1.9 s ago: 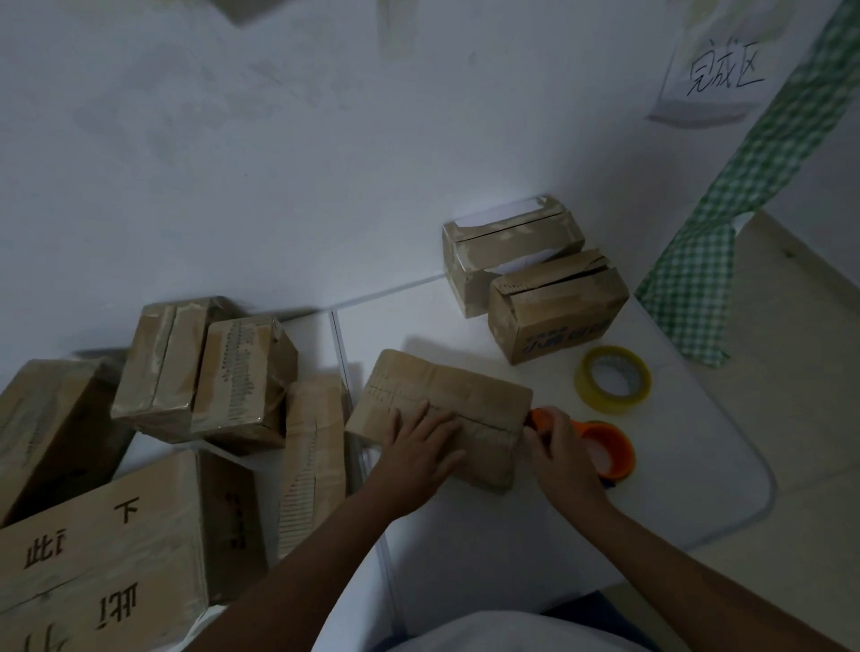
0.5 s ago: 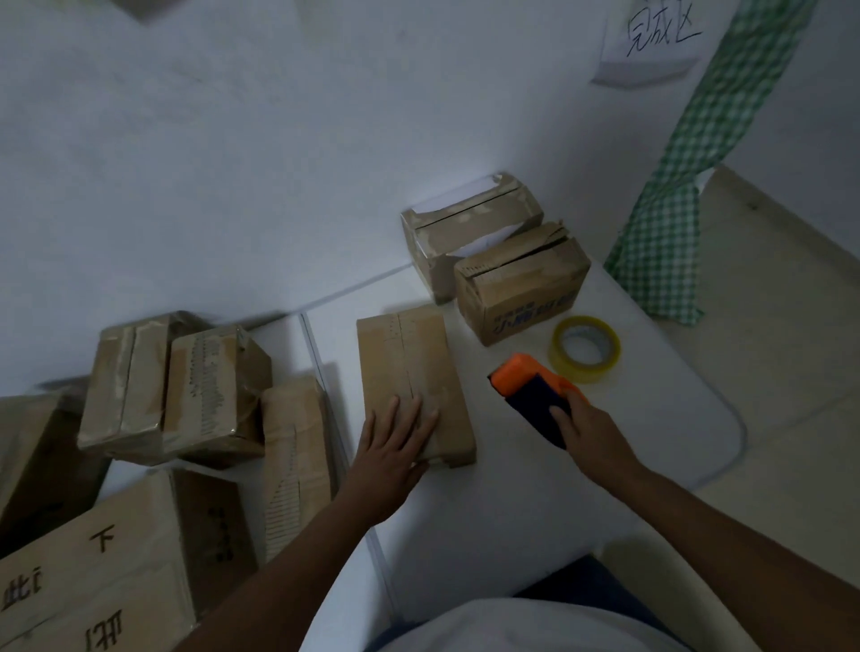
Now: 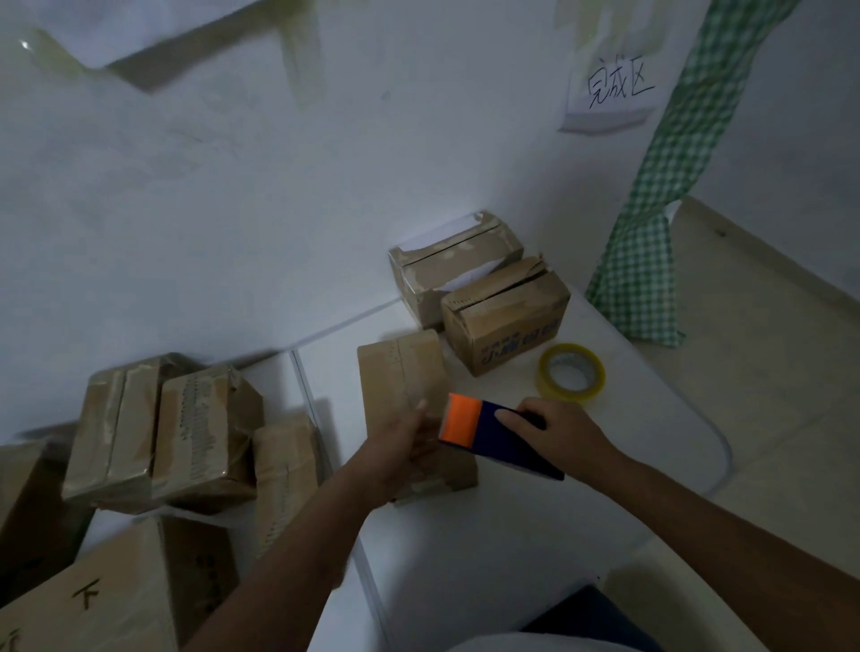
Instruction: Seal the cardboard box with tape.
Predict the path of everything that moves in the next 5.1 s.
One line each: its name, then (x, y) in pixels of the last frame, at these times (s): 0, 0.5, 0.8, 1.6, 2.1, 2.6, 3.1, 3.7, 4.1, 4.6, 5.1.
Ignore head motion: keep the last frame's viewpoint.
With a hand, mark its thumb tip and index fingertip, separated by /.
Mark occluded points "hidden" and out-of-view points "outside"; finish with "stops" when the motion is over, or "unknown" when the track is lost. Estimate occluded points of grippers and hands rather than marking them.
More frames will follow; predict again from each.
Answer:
flat brown cardboard box: (414, 410) (414, 410) (414, 410) (414, 410) (411, 407) (412, 411) (415, 409) (415, 407) (416, 407) (407, 417) (394, 428)
orange and blue tape dispenser: (497, 436) (491, 445) (489, 448) (528, 448) (513, 467) (515, 472) (514, 472) (532, 471) (559, 472) (553, 468) (526, 465)
left hand: (427, 405)/(448, 423) (432, 428)/(442, 434) (406, 431)/(415, 438) (344, 487)/(350, 487) (375, 464)/(350, 469) (337, 465)/(347, 474) (392, 445)/(397, 410) (438, 460)/(438, 420) (437, 459)/(440, 420) (468, 464)/(472, 452) (468, 463)/(469, 449)
right hand: (499, 409)/(522, 434) (480, 416)/(512, 437) (474, 428)/(512, 438) (506, 431)/(547, 430) (491, 447)/(535, 455) (493, 453)/(539, 464) (492, 453)/(538, 462) (516, 456)/(560, 459) (549, 457)/(585, 458) (544, 457)/(573, 451) (508, 447)/(539, 445)

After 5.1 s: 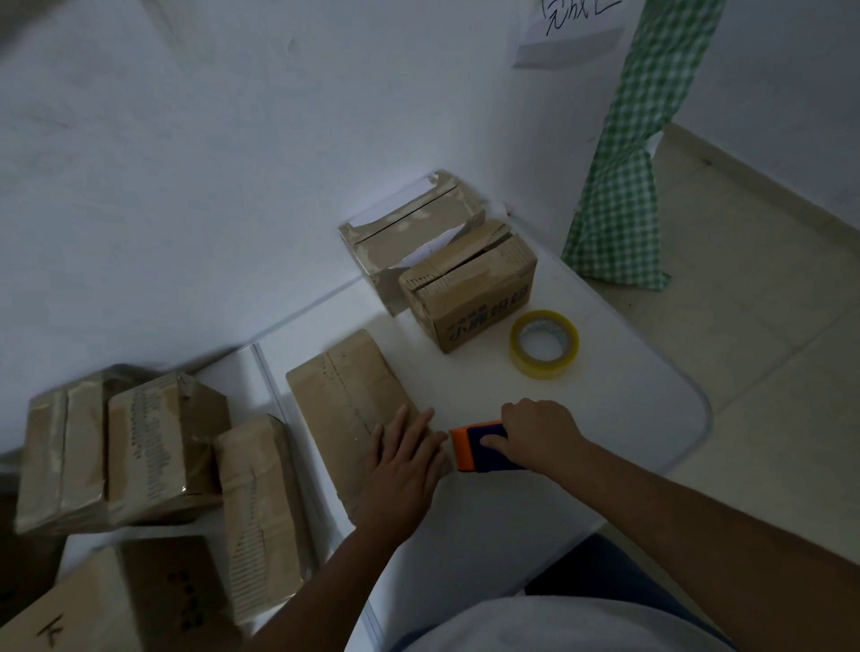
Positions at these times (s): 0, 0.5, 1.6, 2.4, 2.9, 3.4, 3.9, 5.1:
flat brown cardboard box: (360, 421) (365, 422) (368, 422) (369, 422) (371, 421) (370, 422) (381, 425) (388, 430)
orange and blue tape dispenser: (497, 448) (523, 404) stops
left hand: (436, 453)/(439, 435) (433, 456)/(439, 437) (437, 478)/(417, 428) (444, 482)/(419, 429) (429, 502)/(420, 436) (430, 503)/(420, 435) (426, 519)/(428, 449) (324, 546)/(333, 543)
right hand: (478, 431)/(511, 424) (505, 423)/(507, 409) (478, 443)/(480, 428) (470, 432)/(466, 438) (444, 434)/(440, 439) (468, 453)/(451, 431) (444, 477)/(447, 440) (384, 523)/(378, 465)

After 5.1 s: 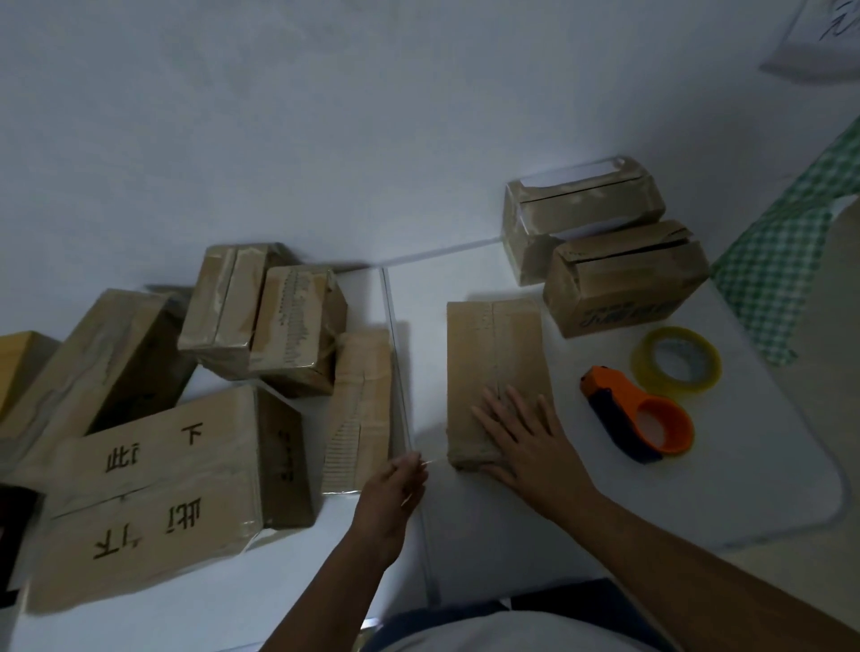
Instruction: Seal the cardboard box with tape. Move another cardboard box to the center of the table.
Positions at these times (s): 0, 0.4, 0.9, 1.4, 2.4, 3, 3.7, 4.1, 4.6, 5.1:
flat brown cardboard box: (499, 384) (498, 383) (501, 382) (502, 384) (502, 384) (503, 385) (502, 388) (499, 384) (441, 311) (420, 288)
left hand: (418, 461)/(422, 462) (421, 458)/(424, 457) (418, 451)/(424, 456) (420, 432)/(426, 435) (448, 444)/(454, 440) (434, 434)/(454, 444) (472, 467)/(453, 411) (507, 478)/(519, 420) (490, 358)/(498, 322) (556, 336)/(565, 289)
right hand: (479, 463)/(484, 410) (475, 467)/(480, 411) (459, 460)/(466, 402) (460, 458)/(465, 402) (459, 459)/(465, 404) (459, 461)/(464, 405) (457, 466)/(453, 405) (550, 389)/(539, 391) (605, 366)/(593, 367) (614, 418)/(642, 419)

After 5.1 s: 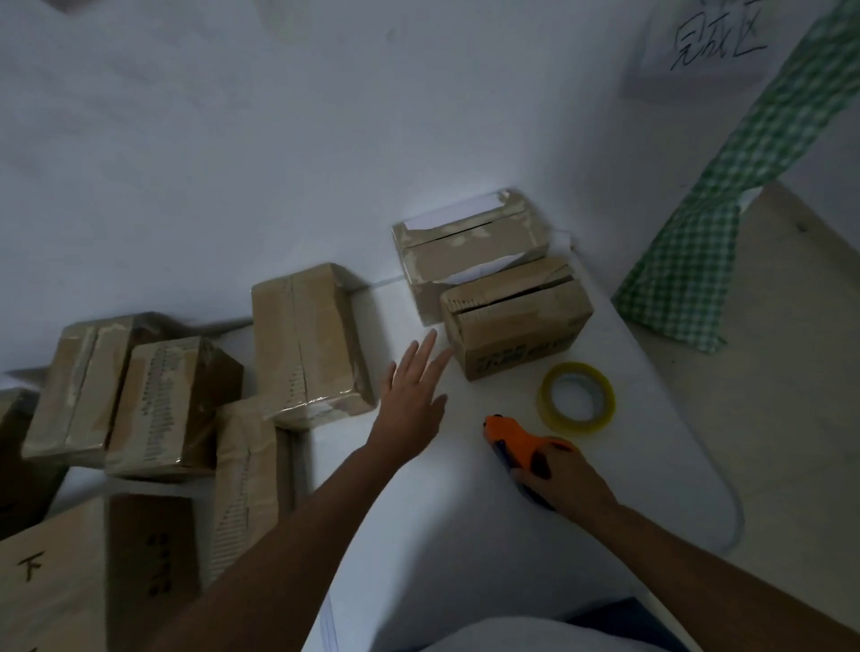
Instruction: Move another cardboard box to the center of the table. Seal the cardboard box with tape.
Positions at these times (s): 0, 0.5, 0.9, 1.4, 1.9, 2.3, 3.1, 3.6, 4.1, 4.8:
orange and blue tape dispenser: (532, 460) (545, 444) (565, 385) (501, 434) (487, 456) (489, 462) (485, 457) (524, 466) stops
small cardboard box with blue print: (516, 317) (514, 320) (463, 344) (474, 468) (476, 482) stops
left hand: (443, 394)/(446, 344) (481, 353)/(489, 299) (431, 382)/(440, 328) (403, 470)/(442, 431) (434, 485)/(438, 472) (420, 428)/(436, 438) (408, 427)/(420, 432) (356, 421)/(356, 428) (398, 441)/(405, 446) (402, 426)/(408, 429)
right hand: (510, 472)/(538, 470) (570, 443)/(572, 459) (590, 355)/(621, 402) (504, 390)/(548, 432) (488, 422)/(526, 458) (491, 433)/(528, 468) (486, 426)/(516, 449) (513, 430)/(561, 461) (505, 428)/(549, 454) (499, 427)/(547, 453)

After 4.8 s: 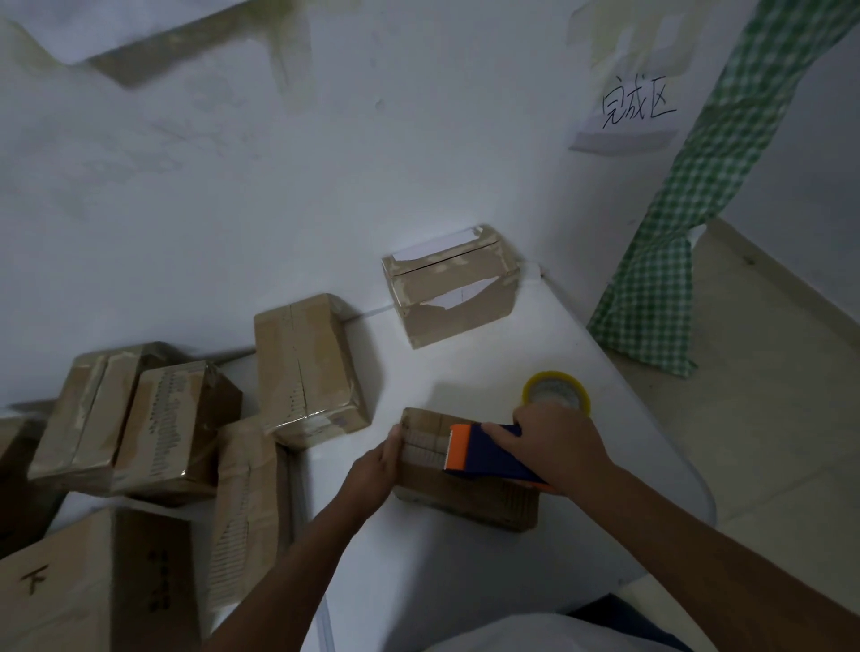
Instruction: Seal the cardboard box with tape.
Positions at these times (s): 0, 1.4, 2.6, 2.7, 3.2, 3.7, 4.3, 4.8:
orange and blue tape dispenser: (504, 456) (551, 474) (578, 499) (580, 496) (623, 514) (600, 508) (600, 472) (592, 485)
small cardboard box with blue print: (466, 470) (473, 472) (465, 441) (467, 441) (482, 440) (468, 438) (468, 437) (461, 437)
left hand: (398, 428)/(402, 437) (467, 505)/(466, 419) (497, 445)/(481, 402) unknown
right hand: (484, 417)/(527, 439) (533, 446)/(579, 464) (569, 477)/(585, 495) (568, 484)/(585, 493) (611, 499)/(632, 517) (572, 488)/(613, 504) (594, 496)/(596, 488) (481, 512)/(470, 518)

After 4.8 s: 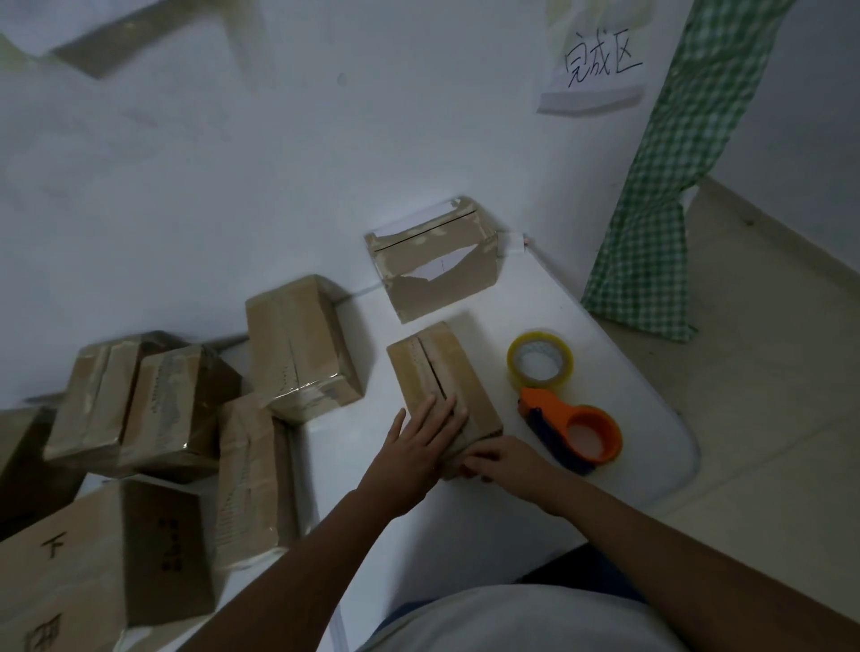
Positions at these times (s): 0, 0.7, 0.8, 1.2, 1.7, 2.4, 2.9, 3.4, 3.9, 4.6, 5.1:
orange and blue tape dispenser: (570, 429) (570, 421) (571, 421) (583, 419) (581, 408) (626, 422) (635, 395) (528, 394) (508, 415) (550, 411) (518, 428)
small cardboard box with blue print: (445, 395) (442, 390) (441, 391) (441, 388) (442, 389) (440, 387) (440, 387) (440, 387) (440, 387) (440, 387) (428, 390)
left hand: (442, 469)/(459, 409) (448, 455)/(458, 403) (452, 456)/(460, 405) (451, 455)/(458, 403) (457, 446)/(462, 403) (513, 420)/(543, 387) (535, 380)/(542, 359) (462, 384)/(473, 385) (402, 411)/(414, 412) (382, 434)/(380, 440) (394, 423)/(364, 428)
right hand: (466, 462)/(455, 467) (551, 436)/(571, 432) (549, 443)/(566, 438) (581, 432)/(590, 441) (588, 387)/(615, 414) (608, 428)/(630, 431) (624, 391)/(644, 410) (521, 370)/(558, 396) (488, 392)/(534, 407) (526, 392)/(575, 398) (496, 413)/(546, 419)

